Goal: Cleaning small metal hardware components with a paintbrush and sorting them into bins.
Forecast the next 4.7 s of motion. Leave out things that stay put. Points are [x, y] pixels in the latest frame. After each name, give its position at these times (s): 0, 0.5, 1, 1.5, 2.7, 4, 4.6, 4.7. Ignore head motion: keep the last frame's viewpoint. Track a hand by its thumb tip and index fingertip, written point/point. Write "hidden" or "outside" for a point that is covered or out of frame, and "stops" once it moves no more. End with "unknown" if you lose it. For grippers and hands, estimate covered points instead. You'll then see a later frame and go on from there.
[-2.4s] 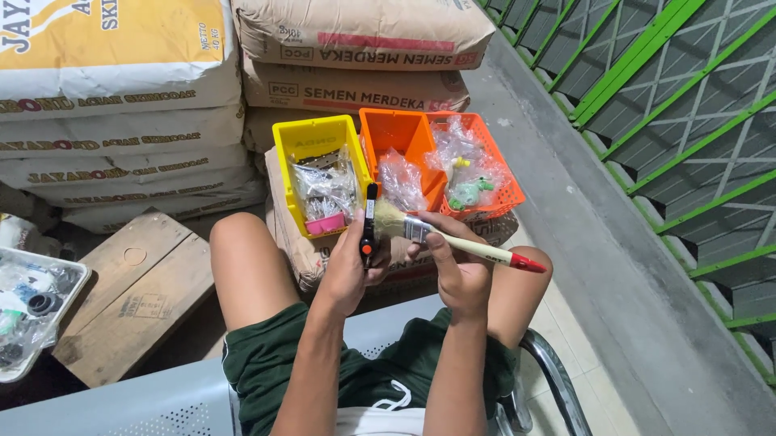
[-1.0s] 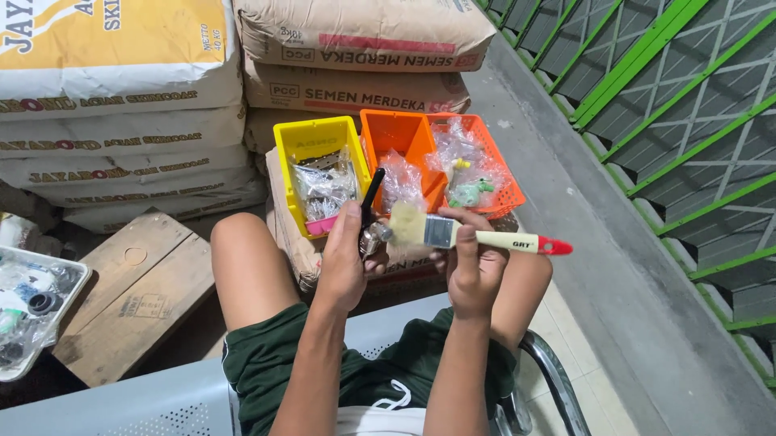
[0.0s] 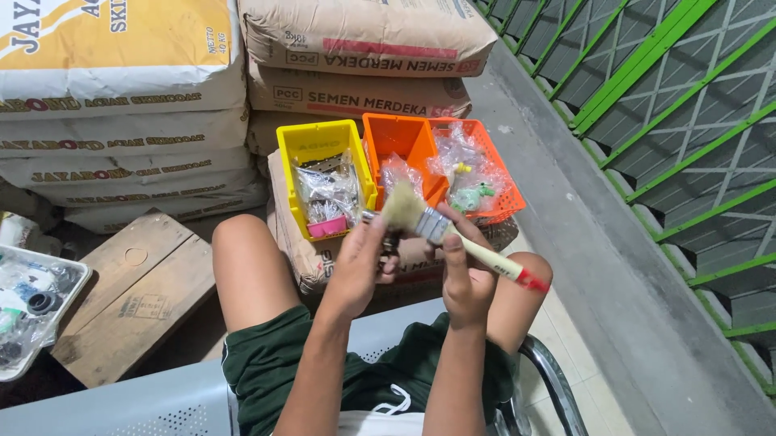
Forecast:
paintbrush with red-tipped handle: [463, 242] [444, 238] [449, 249] [439, 241] [443, 244] [460, 239] [452, 241] [450, 240]
metal faucet with black lever: [384, 240] [376, 235] [364, 227] [364, 236] [374, 245] [371, 234] stops
left hand: [378, 219]/[399, 221] [364, 212]/[381, 200] [349, 206]/[370, 191] [345, 209]/[371, 196] [354, 215]/[388, 208] [353, 213]/[382, 216] [352, 219]/[383, 225] [355, 223]/[383, 221]
right hand: [458, 233]/[448, 206] [427, 232]/[421, 204] [429, 241]/[413, 220] [425, 234]/[412, 209] [425, 234]/[419, 213] [444, 230]/[437, 207] [438, 238]/[428, 210] [437, 236]/[427, 208]

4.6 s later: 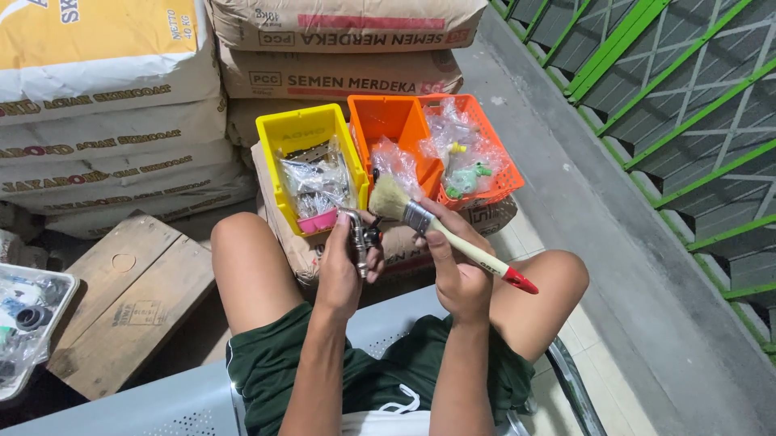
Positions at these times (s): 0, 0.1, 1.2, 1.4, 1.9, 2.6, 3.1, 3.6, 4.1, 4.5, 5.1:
paintbrush with red-tipped handle: [449, 236] [447, 236] [454, 234] [457, 236] [466, 233] [465, 239] [461, 236] [456, 234] [446, 236] [470, 235] [470, 235]
metal faucet with black lever: [363, 236] [366, 233] [361, 223] [362, 225] [373, 228] [368, 227] [367, 228] [359, 224] [369, 220] [361, 223] [359, 225]
left hand: [341, 215]/[375, 219] [346, 219]/[375, 215] [364, 215]/[373, 194] [362, 217]/[378, 207] [364, 217]/[386, 223] [361, 218]/[380, 226] [360, 220]/[379, 229] [368, 222]/[369, 206] [367, 222]/[385, 216] [344, 213]/[379, 211] [343, 213]/[374, 210]
right hand: [434, 234]/[422, 205] [433, 233]/[421, 202] [440, 224]/[429, 196] [446, 223]/[432, 198] [455, 224]/[446, 195] [445, 228]/[430, 209] [446, 227]/[433, 200] [442, 227]/[429, 202] [431, 226]/[420, 201] [456, 225]/[435, 211] [456, 220]/[439, 203]

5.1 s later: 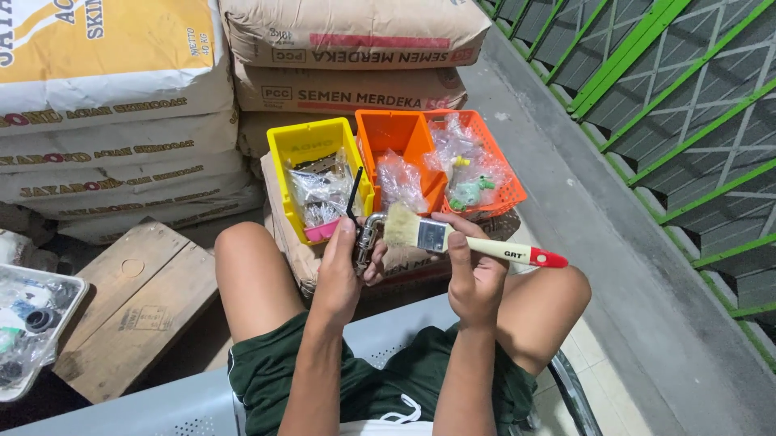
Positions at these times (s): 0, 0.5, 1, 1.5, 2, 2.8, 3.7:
paintbrush with red-tipped handle: [472, 243] [465, 246] [444, 250] [449, 251] [448, 246] [479, 246] [459, 248]
metal faucet with black lever: [364, 234] [364, 240] [351, 231] [354, 237] [373, 252] [382, 250] [386, 246]
left hand: [348, 222]/[378, 219] [350, 227]/[378, 231] [339, 225]/[355, 209] [341, 222]/[358, 222] [363, 225]/[387, 223] [367, 228]/[394, 216] [399, 262]/[387, 216]
right hand: [457, 229]/[441, 213] [446, 236]/[435, 213] [422, 244]/[404, 227] [444, 245]/[429, 216] [438, 239]/[430, 211] [464, 237]/[451, 214] [448, 246]/[435, 219]

